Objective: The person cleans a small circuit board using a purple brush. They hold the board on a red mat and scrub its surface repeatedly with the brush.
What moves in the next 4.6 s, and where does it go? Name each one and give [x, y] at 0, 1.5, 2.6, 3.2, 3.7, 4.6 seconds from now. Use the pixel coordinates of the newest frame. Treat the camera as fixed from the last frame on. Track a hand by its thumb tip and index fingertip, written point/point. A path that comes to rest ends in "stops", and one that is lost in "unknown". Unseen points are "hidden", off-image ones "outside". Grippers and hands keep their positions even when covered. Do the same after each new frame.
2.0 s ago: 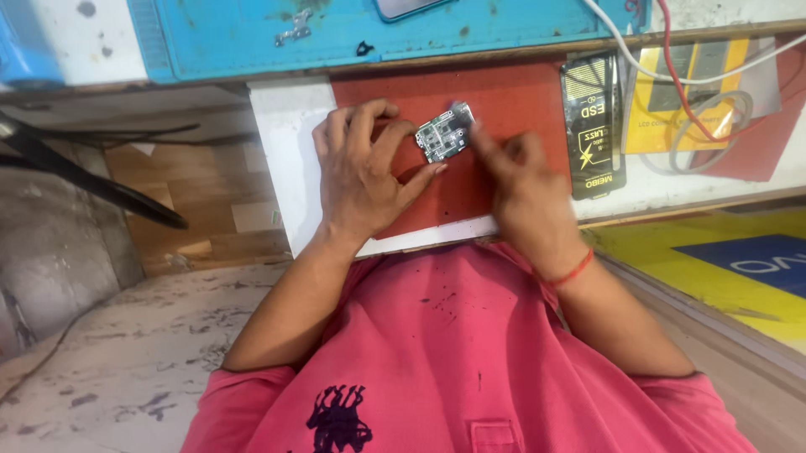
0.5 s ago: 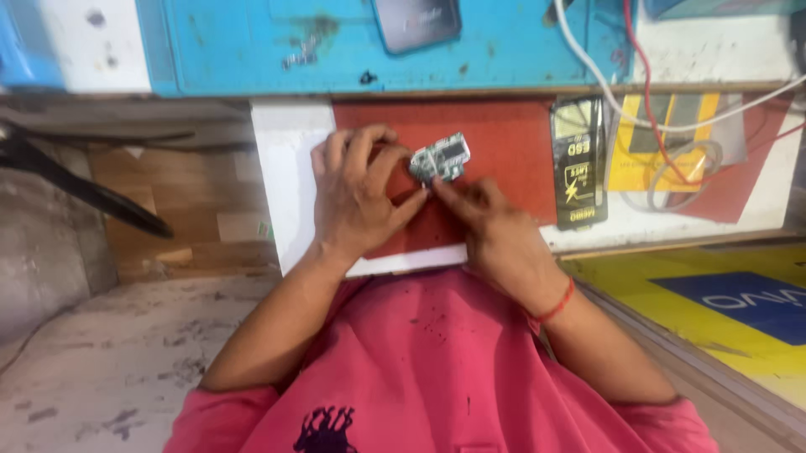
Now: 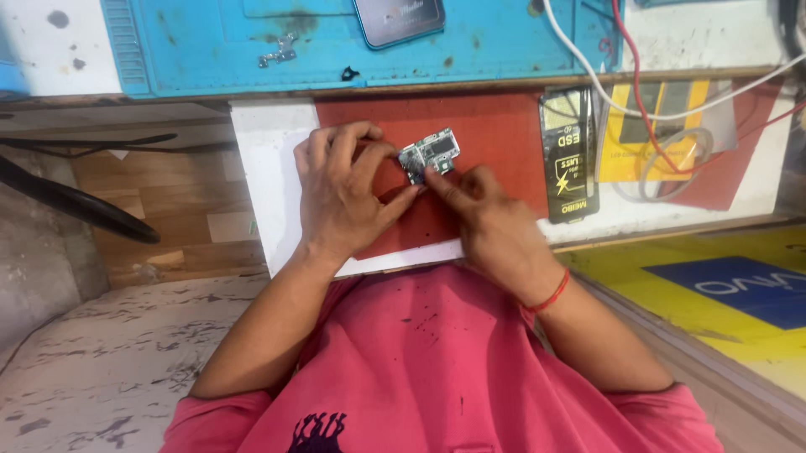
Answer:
purple brush: [422, 175] [433, 175] [463, 133] [425, 179] [429, 181] [451, 151]
right hand: [473, 211]/[435, 167] [484, 202]/[443, 164] [494, 198]/[464, 152] [479, 198]/[442, 162] [483, 203]/[444, 163] [485, 206]/[453, 159]

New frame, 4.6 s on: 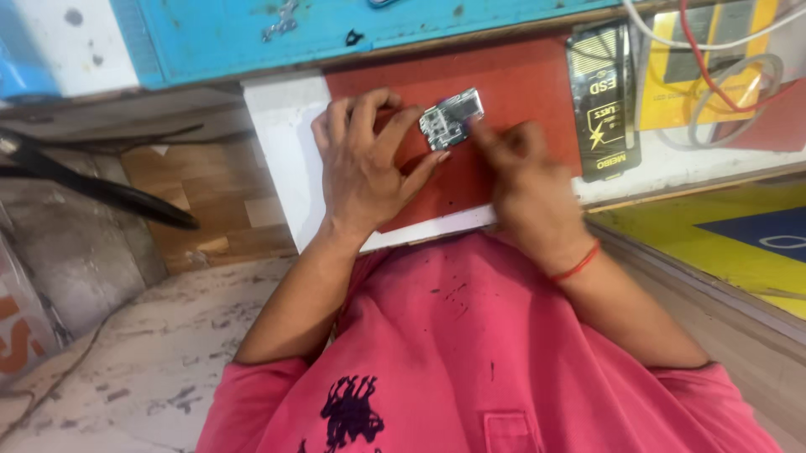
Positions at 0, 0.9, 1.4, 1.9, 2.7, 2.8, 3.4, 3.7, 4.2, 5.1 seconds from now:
purple brush: [472, 121] [467, 106] [472, 105] [474, 110] [461, 96] [455, 145] [477, 123] [476, 114] [434, 128] [418, 137]
left hand: [441, 161]/[413, 119] [441, 166]/[416, 131] [444, 165]/[419, 129] [446, 165]/[417, 130] [442, 167]/[416, 130] [443, 163]/[417, 128] [444, 164]/[419, 124] [441, 165]/[419, 125] [438, 170]/[415, 112] [436, 159]/[443, 140]
right hand: [511, 177]/[475, 129] [510, 173]/[474, 128] [514, 167]/[480, 121] [515, 169]/[481, 122] [504, 164]/[470, 110] [504, 179]/[463, 129] [521, 183]/[482, 135] [518, 178]/[482, 125] [486, 185]/[444, 128] [463, 188]/[446, 148]

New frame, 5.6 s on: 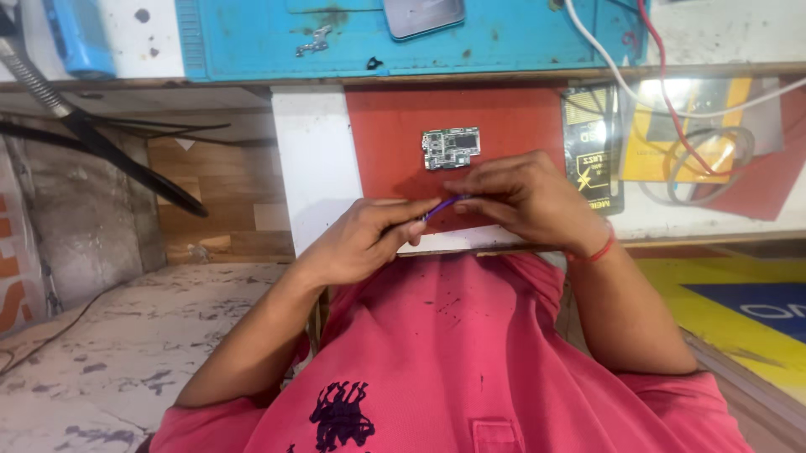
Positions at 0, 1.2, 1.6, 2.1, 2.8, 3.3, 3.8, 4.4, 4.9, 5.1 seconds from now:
purple brush: [441, 206] [425, 171] [411, 150] [409, 155] [415, 152] [409, 141] [413, 146] [416, 160] [412, 157] [426, 171]
left hand: [419, 221]/[436, 203] [383, 197]/[406, 160] [383, 195]/[405, 159] [388, 196]/[406, 170] [388, 195]/[413, 166] [383, 191]/[407, 162] [380, 191]/[405, 160] [382, 191]/[405, 162] [380, 196]/[407, 164] [384, 194]/[412, 163]
right hand: [467, 205]/[452, 186] [469, 168]/[460, 130] [474, 160]/[465, 129] [473, 161]/[465, 130] [474, 154]/[464, 129] [473, 153]/[465, 127] [473, 153]/[466, 126] [472, 157]/[465, 125] [461, 167]/[465, 124] [463, 167]/[464, 125]

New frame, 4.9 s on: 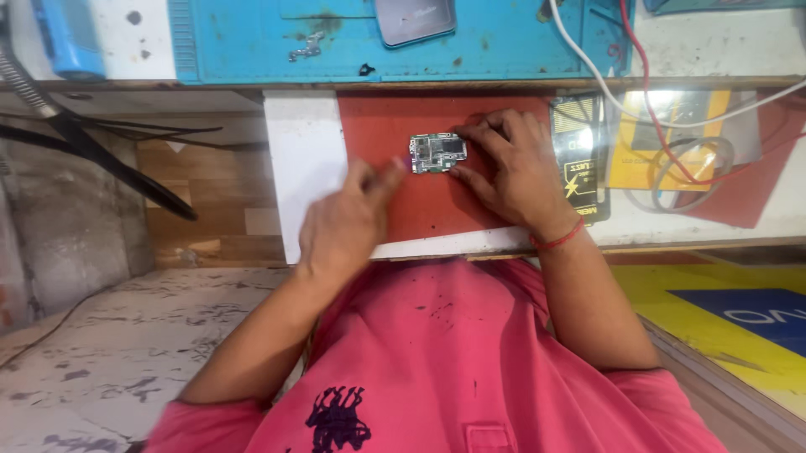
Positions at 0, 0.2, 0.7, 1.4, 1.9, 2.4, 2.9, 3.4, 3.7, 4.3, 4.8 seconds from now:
purple brush: [409, 161] [423, 175] [440, 172] [436, 142] [423, 144] [415, 155] [410, 174] [420, 180] [411, 170] [404, 154] [407, 167]
left hand: [377, 200]/[405, 169] [381, 198]/[409, 167] [393, 198]/[421, 162] [394, 203]/[422, 161] [390, 199]/[417, 162] [384, 200]/[409, 168] [368, 201]/[398, 172] [374, 200]/[403, 174] [373, 195]/[400, 167] [368, 195]/[397, 165] [363, 201]/[396, 168]
right hand: [457, 171]/[461, 129] [459, 171]/[461, 131] [470, 158]/[468, 134] [470, 160]/[469, 128] [469, 162]/[467, 131] [466, 166]/[462, 134] [452, 176]/[453, 133] [451, 176]/[451, 136] [449, 173]/[450, 133] stops

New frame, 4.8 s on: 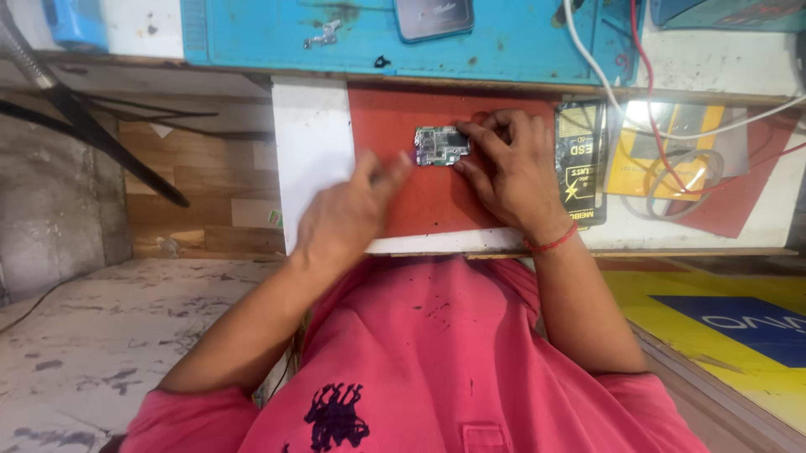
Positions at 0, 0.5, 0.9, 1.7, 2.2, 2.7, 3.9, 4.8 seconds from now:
purple brush: [414, 159] [421, 166] [405, 143] [396, 135] [410, 179] [406, 141] [432, 172] [412, 177]
left hand: [368, 191]/[403, 159] [375, 191]/[407, 160] [373, 188]/[401, 158] [367, 187]/[390, 150] [371, 209]/[396, 161] [370, 208]/[389, 161] [396, 209]/[418, 164] [370, 213]/[401, 172]

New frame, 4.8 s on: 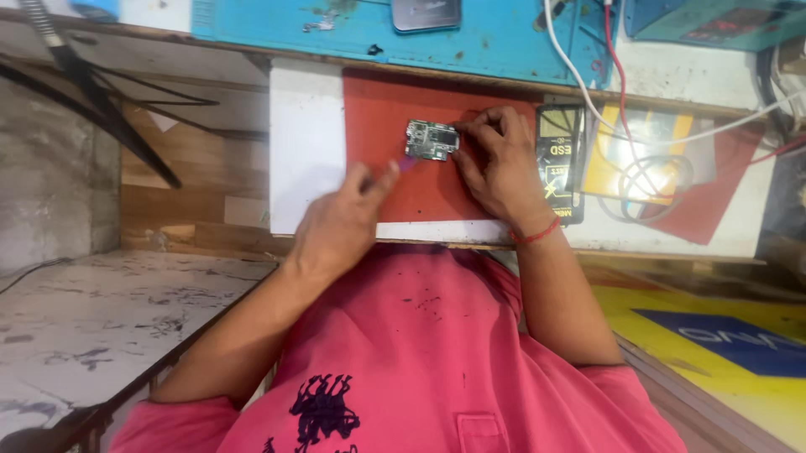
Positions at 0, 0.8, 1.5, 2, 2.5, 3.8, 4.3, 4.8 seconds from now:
purple brush: [405, 164] [401, 140] [401, 139] [400, 134] [396, 131] [399, 140] [416, 169] [408, 131]
left hand: [363, 197]/[395, 159] [363, 175]/[396, 146] [365, 172]/[397, 147] [360, 170]/[395, 143] [361, 169]/[394, 143] [366, 178]/[398, 156] [370, 203]/[406, 166] [368, 190]/[400, 143]
right hand: [460, 154]/[461, 125] [458, 150]/[459, 121] [460, 149]/[459, 119] [460, 149]/[458, 119] [460, 150]/[457, 120] [458, 152]/[456, 124] [461, 157]/[465, 126] [470, 159]/[479, 128]

